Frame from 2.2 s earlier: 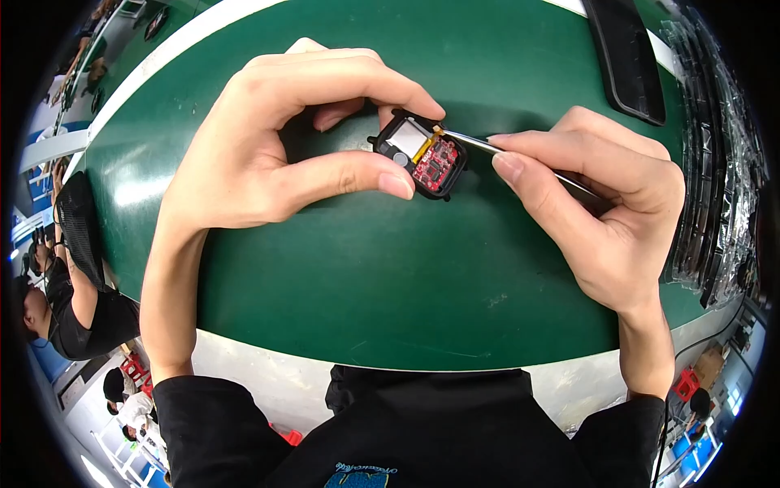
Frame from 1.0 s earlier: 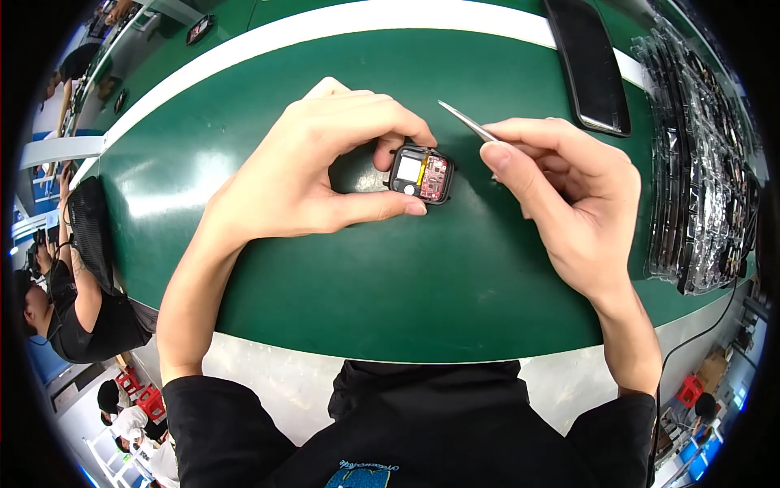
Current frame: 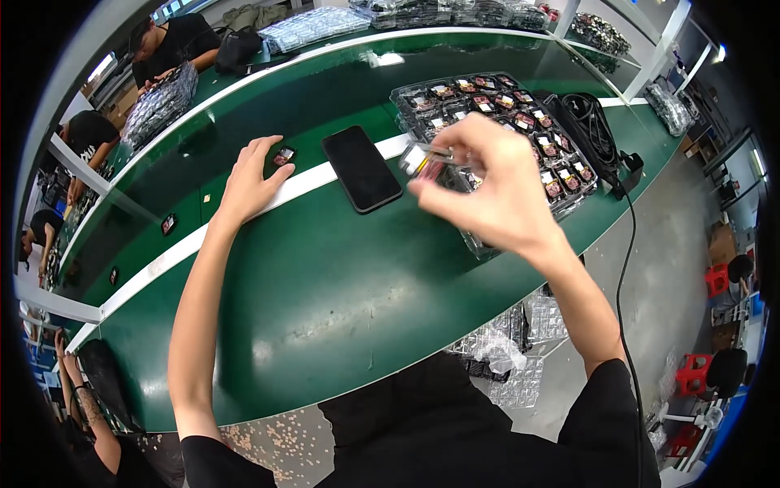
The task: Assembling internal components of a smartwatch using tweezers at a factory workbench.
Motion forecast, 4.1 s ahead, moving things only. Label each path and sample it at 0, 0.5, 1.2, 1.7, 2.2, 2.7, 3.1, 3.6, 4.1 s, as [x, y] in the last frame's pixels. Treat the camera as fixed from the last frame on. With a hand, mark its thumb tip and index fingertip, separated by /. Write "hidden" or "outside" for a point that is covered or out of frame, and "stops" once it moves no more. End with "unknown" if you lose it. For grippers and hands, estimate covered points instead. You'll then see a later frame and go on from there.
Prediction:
open black smartwatch case with red circuit board: [423, 165] [477, 103] hidden hidden hidden hidden hidden hidden hidden
open black smartwatch case with red circuit board: [284, 156] [288, 191] [304, 274] [304, 280] [304, 278] [301, 282] stops
metal tweezers: [448, 156] [493, 96] [330, 249] [336, 267] [338, 263] [330, 266] [333, 269] stops
left hand: [284, 169]/[278, 139] [299, 200]/[303, 172] [300, 294]/[297, 256] [299, 305]/[297, 263] [298, 304]/[293, 260] [293, 307]/[291, 263] [295, 312]/[291, 267] [294, 311]/[293, 270] [295, 309]/[294, 274]
right hand: [425, 183]/[443, 153] [464, 108]/[486, 97] [325, 255]/[319, 247] [334, 269]/[326, 265] [339, 266]/[323, 254] [330, 267]/[318, 259] [332, 272]/[322, 265] stops

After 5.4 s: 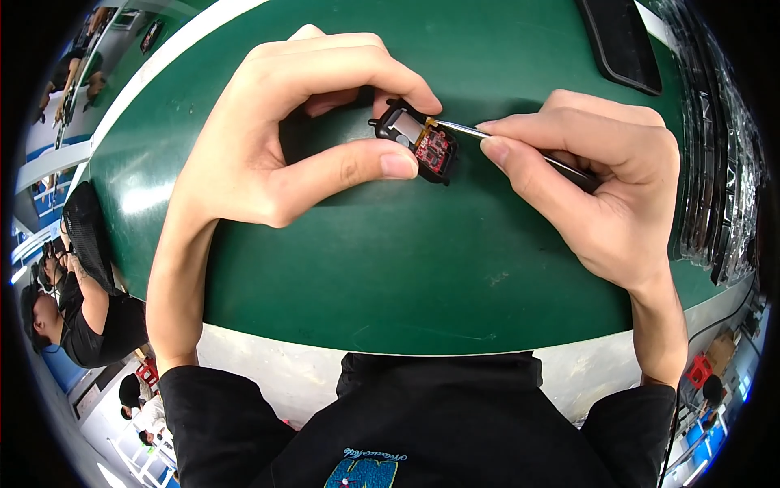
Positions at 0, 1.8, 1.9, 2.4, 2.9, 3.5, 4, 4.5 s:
open black smartwatch case with red circuit board: [417, 140] [434, 82] [427, 84] [409, 133] [412, 152] [411, 143] [413, 143] [402, 152]
metal tweezers: [514, 149] [574, 102] [570, 104] [529, 125] [503, 158] [509, 145] [496, 148] [500, 151]
left hand: [386, 188]/[419, 104] [465, 133]/[478, 82] [462, 144]/[471, 79] [396, 183]/[415, 95] [394, 211]/[404, 111] [390, 203]/[396, 99] [391, 201]/[396, 105] [381, 228]/[390, 107]
right hand: [502, 150]/[493, 133] [565, 113]/[551, 89] [562, 112]/[548, 89] [521, 137]/[505, 107] [501, 158]/[487, 142] [513, 147]/[494, 120] [498, 148]/[476, 118] [504, 160]/[485, 136]

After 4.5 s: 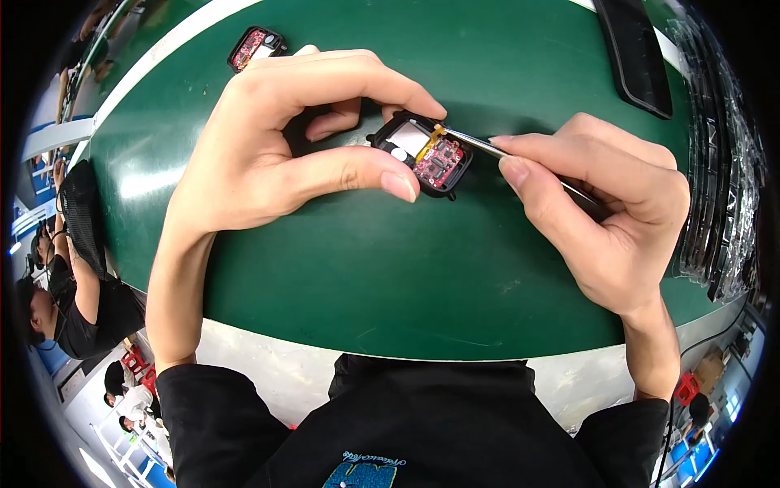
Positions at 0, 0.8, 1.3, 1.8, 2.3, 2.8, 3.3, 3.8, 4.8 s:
open black smartwatch case with red circuit board: [423, 154] [425, 166] [421, 163] [432, 152] [466, 166] hidden hidden hidden hidden
open black smartwatch case with red circuit board: outside outside outside outside outside outside [504, 38] [475, 131] [461, 145]
metal tweezers: [522, 161] [519, 175] [520, 181] [540, 135] [511, 163] hidden hidden [602, 130] [549, 160]
left hand: [400, 229]/[414, 108] [406, 233]/[427, 133] [403, 226]/[426, 128] [413, 198]/[444, 120] [382, 201]/[446, 92] outside [473, 64]/[532, 40] [437, 176]/[473, 95] [427, 190]/[455, 107]
right hand: [524, 171]/[509, 145] [516, 175]/[500, 151] [524, 175]/[505, 154] [528, 146]/[527, 117] [481, 205]/[506, 140] unknown

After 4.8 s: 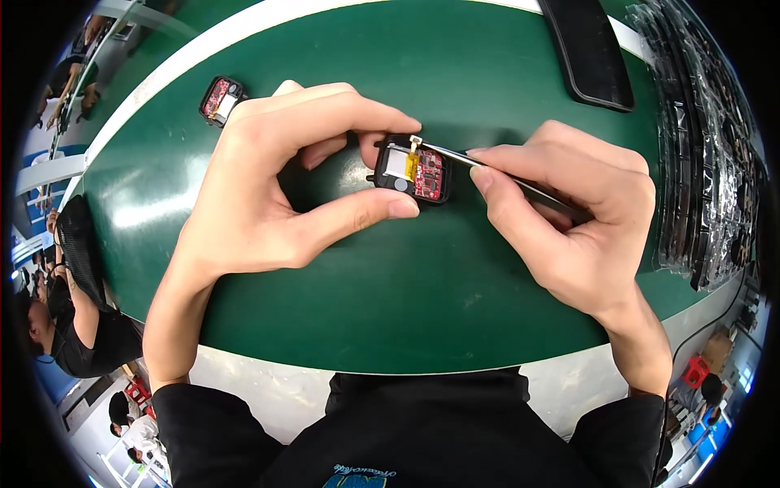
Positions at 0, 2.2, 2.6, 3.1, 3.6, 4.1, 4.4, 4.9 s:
open black smartwatch case with red circuit board: [223, 101] [223, 101] [223, 101] [223, 101] [223, 101] [358, 141] [393, 161] [393, 170]
open black smartwatch case with red circuit board: [412, 170] [401, 184] [399, 181] [410, 188] [697, 203] [744, 206] hidden hidden
metal tweezers: [497, 174] [489, 185] [504, 169] [467, 176] [701, 220] [759, 218] [733, 214] [499, 170]
left hand: [382, 216]/[400, 134] [385, 235]/[399, 149] [365, 225]/[401, 141] [369, 227]/[424, 129] [267, 100]/[227, 57] [335, 173]/[385, 117] [372, 210]/[413, 108] [371, 208]/[390, 133]
right hand: [497, 176]/[483, 154] [486, 189]/[468, 169] [499, 174]/[484, 152] [434, 224]/[442, 149] [656, 216]/[696, 171] [742, 192]/[750, 189] [726, 220]/[725, 174] [480, 169]/[465, 158]

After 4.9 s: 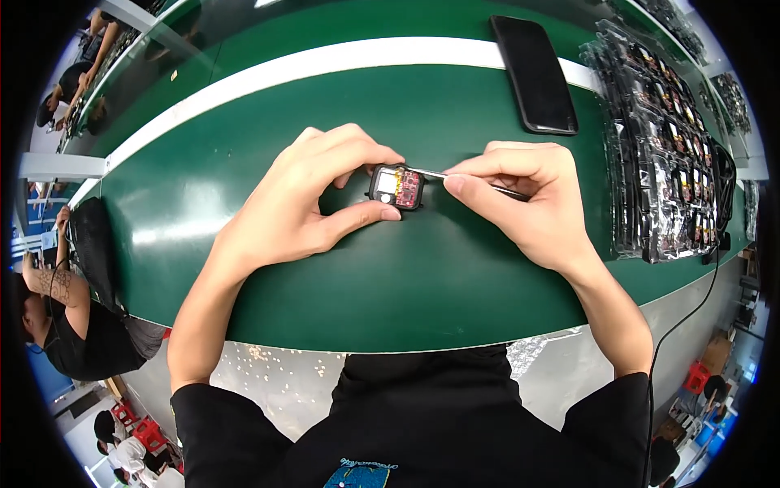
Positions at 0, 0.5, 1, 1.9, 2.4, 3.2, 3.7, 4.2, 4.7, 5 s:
metal tweezers: [469, 183] [453, 186] [459, 184] [454, 186] [454, 184] [455, 185] [456, 190] stops
right hand: [456, 183]/[446, 176] [447, 187]/[441, 172] [450, 187]/[446, 178] [445, 189]/[444, 183] [449, 190]/[442, 176] [446, 191]/[437, 179] [447, 195]/[438, 184] stops

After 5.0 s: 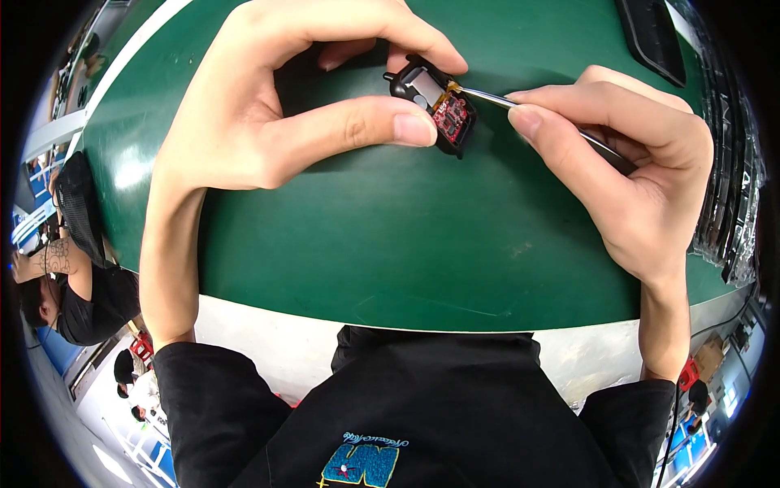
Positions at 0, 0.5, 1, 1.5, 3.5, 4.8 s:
metal tweezers: [546, 120] [544, 118] [542, 117] [538, 115] [551, 137] [539, 124]
left hand: [391, 149]/[435, 62] [414, 146]/[458, 59] [421, 150]/[470, 67] [425, 145]/[456, 77] [404, 182]/[435, 72] [404, 157]/[436, 63]
right hand: [526, 125]/[515, 105] [527, 121]/[517, 105] [529, 123]/[519, 107] [523, 121]/[513, 102] [548, 135]/[545, 99] [536, 120]/[532, 95]

